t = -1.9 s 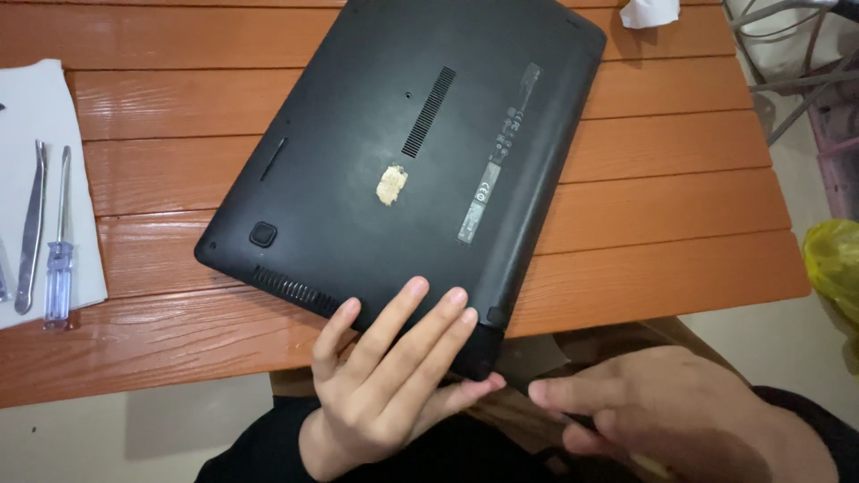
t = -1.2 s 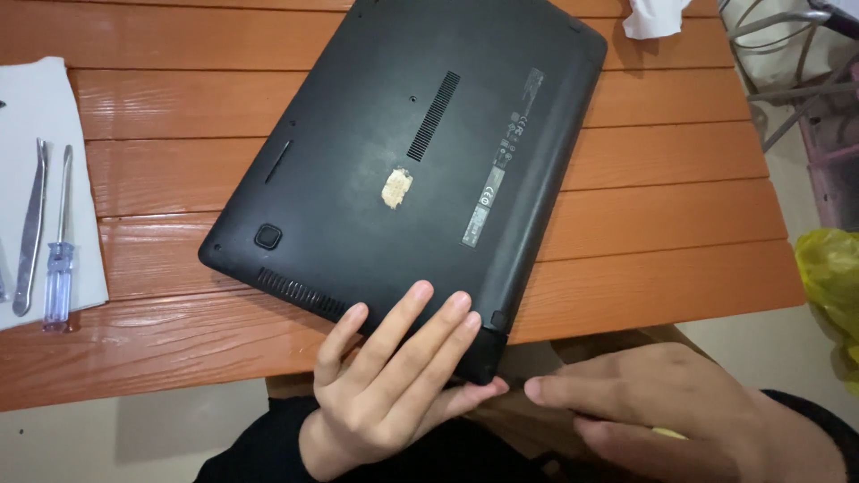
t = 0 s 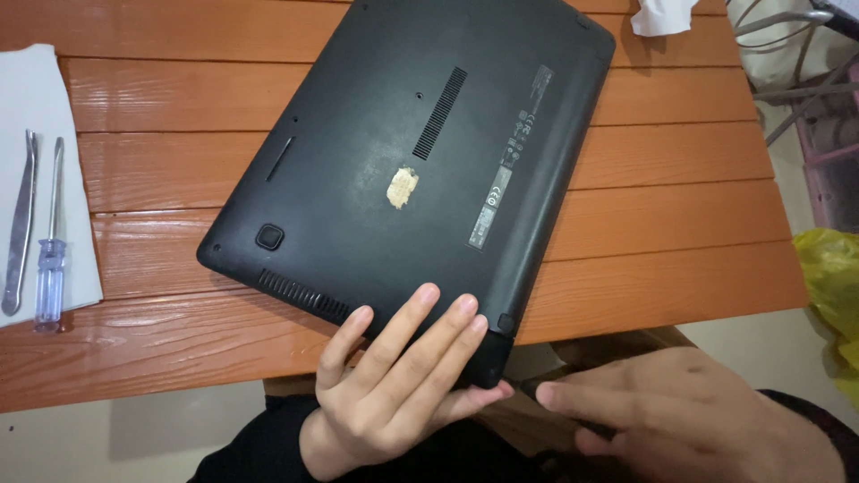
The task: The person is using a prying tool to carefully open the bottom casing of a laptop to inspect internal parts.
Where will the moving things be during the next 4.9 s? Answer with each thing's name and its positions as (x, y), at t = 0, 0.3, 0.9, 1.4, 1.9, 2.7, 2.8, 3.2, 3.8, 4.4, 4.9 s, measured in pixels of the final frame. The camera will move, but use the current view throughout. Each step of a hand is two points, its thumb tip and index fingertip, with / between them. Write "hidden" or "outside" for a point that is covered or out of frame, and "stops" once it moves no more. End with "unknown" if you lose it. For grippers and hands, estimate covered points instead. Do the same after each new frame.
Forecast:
black laptop: (420, 173) (420, 174) (415, 177) (404, 182) (394, 185) stops
black screwdriver with yellow cap: (593, 428) (586, 444) (595, 401) (598, 404) (592, 402) (596, 423) (595, 424) (606, 445) (608, 442) (616, 438) (597, 458)
left hand: (510, 385)/(483, 320) (511, 387)/(483, 318) (505, 390)/(480, 325) (500, 396)/(473, 331) (470, 400)/(466, 326) (454, 398)/(459, 323) (454, 396)/(460, 323) (454, 393)/(463, 320) (440, 388)/(462, 321) (434, 380)/(461, 318) (426, 385)/(460, 320)
right hand: (598, 432)/(544, 385) (603, 466)/(546, 402) (568, 421)/(610, 389) (601, 416)/(571, 388) (543, 407)/(532, 391) (564, 426)/(532, 386) (571, 429)/(530, 386) (591, 423)/(548, 388) (555, 421)/(542, 383) (547, 406)/(557, 395) (518, 407)/(581, 418)

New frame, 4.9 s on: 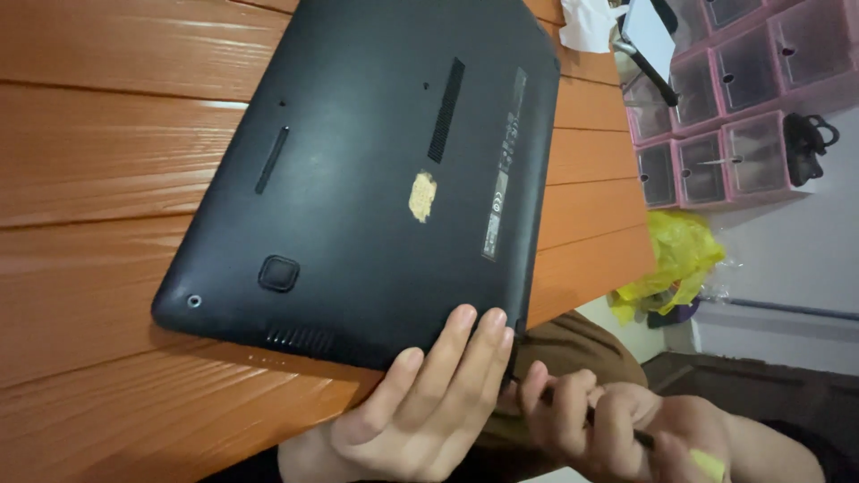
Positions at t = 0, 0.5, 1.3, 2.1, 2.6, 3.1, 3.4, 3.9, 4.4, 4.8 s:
black screwdriver with yellow cap: (611, 424) (610, 403) (589, 390) (601, 365) (577, 369) (573, 376) (571, 374) (600, 393) (604, 398) (596, 388)
left hand: (491, 401)/(507, 325) (494, 398)/(509, 321) (519, 396)/(517, 317) (507, 391)/(511, 309) (501, 384)/(505, 308) (492, 376)/(501, 306) (487, 380)/(500, 305) (497, 381)/(500, 306) (492, 375)/(502, 308) (499, 373)/(507, 312)
right hand: (524, 394)/(589, 393) (554, 402)/(557, 366) (528, 371)/(541, 404) (595, 372)/(537, 331) (561, 418)/(550, 364) (554, 392)/(540, 367) (565, 383)/(541, 364) (554, 384)/(544, 368) (533, 381)/(567, 370) (552, 396)/(537, 358)

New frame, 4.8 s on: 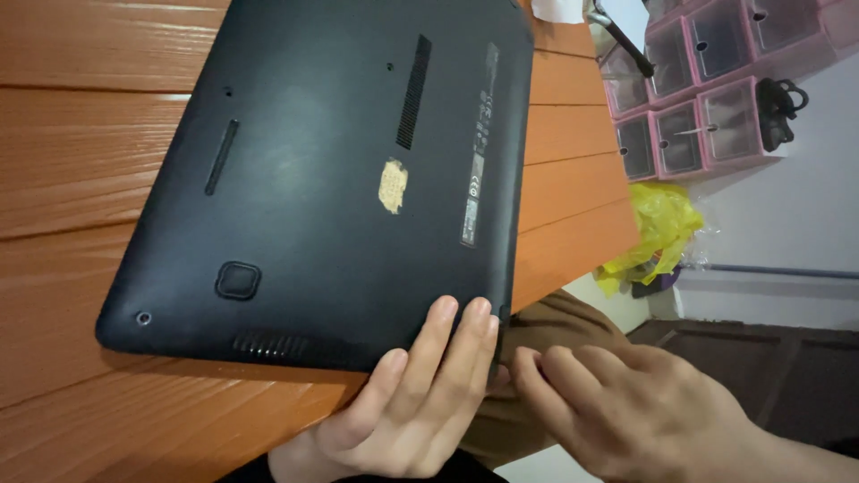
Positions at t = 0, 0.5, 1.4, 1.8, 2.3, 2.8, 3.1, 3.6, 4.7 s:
black laptop: (381, 169) (375, 160) (388, 173) (386, 185) (380, 185) (378, 188) (381, 188) (381, 181) (392, 180)
black screwdriver with yellow cap: (586, 381) (576, 370) (642, 386) (555, 397) (552, 403) (550, 401) (552, 405) (557, 409) (659, 346)
left hand: (487, 380)/(493, 314) (497, 381)/(495, 302) (533, 389)/(513, 321) (523, 412)/(504, 337) (513, 413)/(496, 338) (508, 415)/(493, 337) (504, 419)/(494, 337) (497, 410)/(495, 330) (538, 406)/(521, 328)
right hand: (543, 391)/(526, 354) (513, 367)/(546, 407) (576, 377)/(573, 366) (543, 387)/(533, 400) (530, 387)/(520, 396) (531, 386)/(518, 398) (520, 384)/(522, 393) (514, 397)/(522, 376) (644, 427)/(586, 360)

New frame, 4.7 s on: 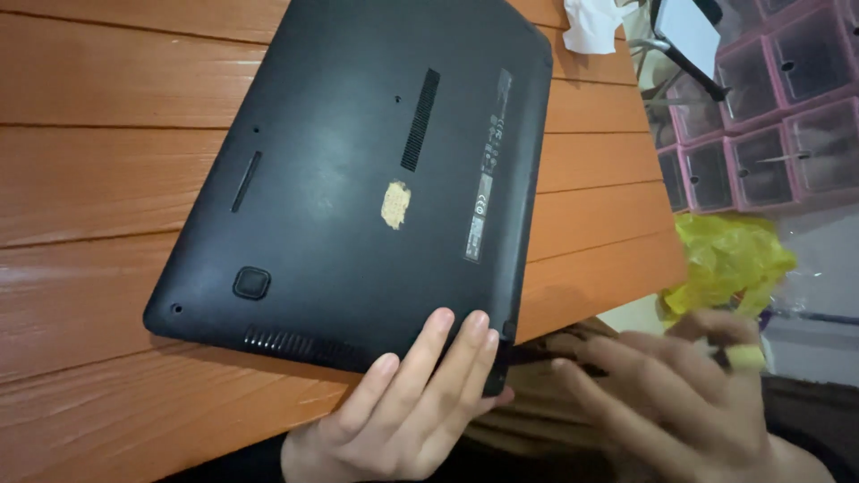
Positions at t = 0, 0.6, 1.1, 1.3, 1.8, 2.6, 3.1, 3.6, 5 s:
black laptop: (389, 188) (394, 181) (394, 181) (394, 181) (405, 179) (406, 179) (408, 179) (409, 178) (428, 181)
black screwdriver with yellow cap: (638, 357) (630, 398) (634, 465) (591, 470) (576, 413) (572, 421) (557, 419) (583, 422) (595, 427)
left hand: (509, 406)/(495, 327) (533, 422)/(513, 357) (548, 452)/(546, 437) (563, 453)/(555, 449) (538, 397)/(511, 362) (528, 386)/(507, 352) (526, 384)/(506, 352) (525, 381)/(506, 352) (563, 411)/(562, 407)
right hand: (612, 437)/(567, 367) (574, 439)/(542, 430) (724, 457)/(681, 413) outside (608, 418)/(536, 405) (599, 422)/(560, 424) (564, 416)/(546, 419) (589, 435)/(551, 402) (596, 469)/(569, 412)

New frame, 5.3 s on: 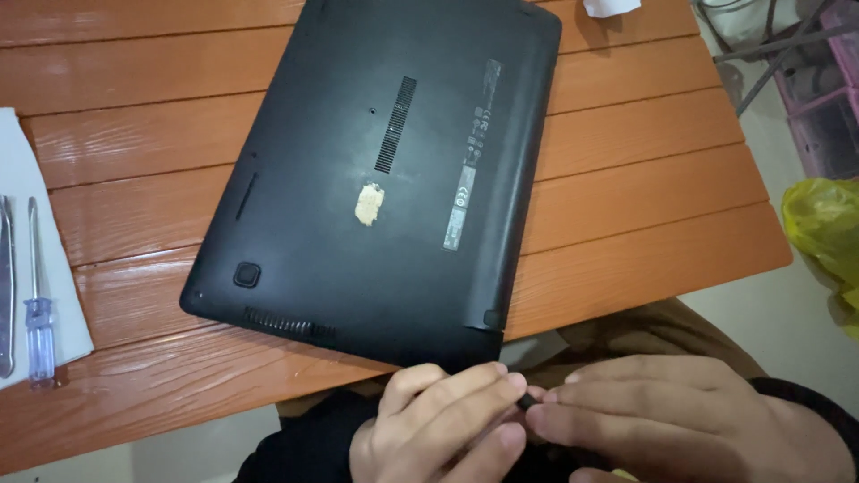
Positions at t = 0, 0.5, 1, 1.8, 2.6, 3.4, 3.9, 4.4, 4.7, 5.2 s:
black laptop: (384, 188) (371, 156) (365, 159) (330, 169) (339, 164) (340, 164) (340, 164) (340, 167) (339, 170) (343, 176)
black screwdriver with yellow cap: (558, 429) (566, 371) (570, 349) (604, 385) (546, 328) (559, 337) (554, 339) (536, 335) (550, 331) (588, 385)
left hand: (506, 418)/(520, 413) (514, 369)/(477, 284) (424, 376)/(475, 208) (418, 364)/(453, 221) (433, 360)/(465, 213) (436, 359)/(466, 213) (438, 359)/(468, 212) (437, 362)/(468, 213) (441, 362)/(468, 214) (445, 362)/(467, 216)
right hand: (569, 478)/(545, 412) (610, 426)/(573, 392) (594, 360)/(532, 340) (584, 376)/(577, 384) (535, 364)/(525, 319) (559, 344)/(553, 334) (568, 367)/(527, 321) (519, 366)/(523, 320) (526, 334)/(505, 318) (520, 340)/(525, 336)

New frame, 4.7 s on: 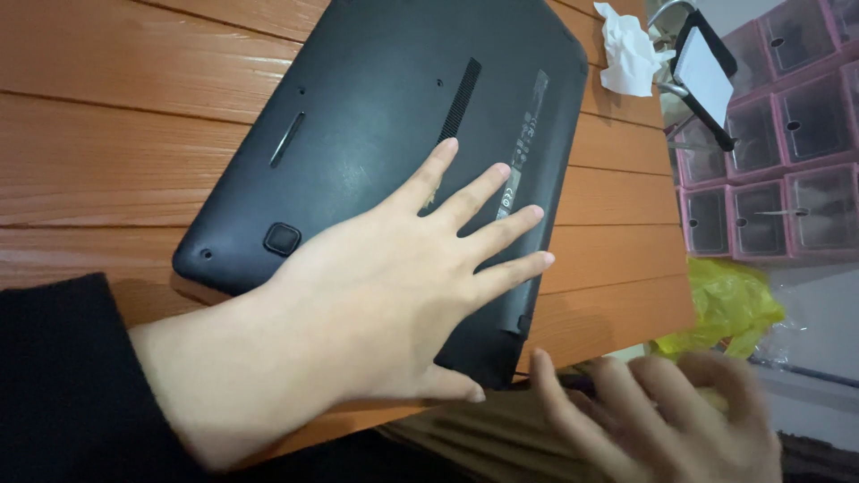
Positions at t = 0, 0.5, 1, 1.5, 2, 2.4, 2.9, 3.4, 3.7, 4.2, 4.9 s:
black laptop: (421, 174) (423, 181) (421, 181) (415, 175) (420, 177) (419, 178) (413, 181) (425, 179) (426, 184) (421, 182) (411, 188)
black screwdriver with yellow cap: (611, 388) (615, 436) (630, 404) (624, 358) (632, 372) (627, 406) (631, 387) (602, 389) (627, 378) (645, 395) (642, 449)
left hand: (482, 406)/(552, 258) (487, 407)/(545, 258) (491, 411)/(545, 257) (498, 404)/(552, 249) (506, 408)/(559, 253) (503, 406)/(556, 252) (500, 415)/(554, 257) (519, 410)/(568, 257) (519, 411)/(570, 259) (517, 415)/(564, 257) (509, 416)/(554, 261)
right hand: (579, 386)/(558, 367) (537, 382)/(547, 379) (597, 416)/(552, 377) (569, 366)/(539, 358) (594, 405)/(554, 363) (617, 395)/(556, 373) (579, 398)/(550, 370) (547, 369)/(538, 382) (609, 398)/(582, 368) (586, 400)/(567, 379) (554, 408)/(573, 397)

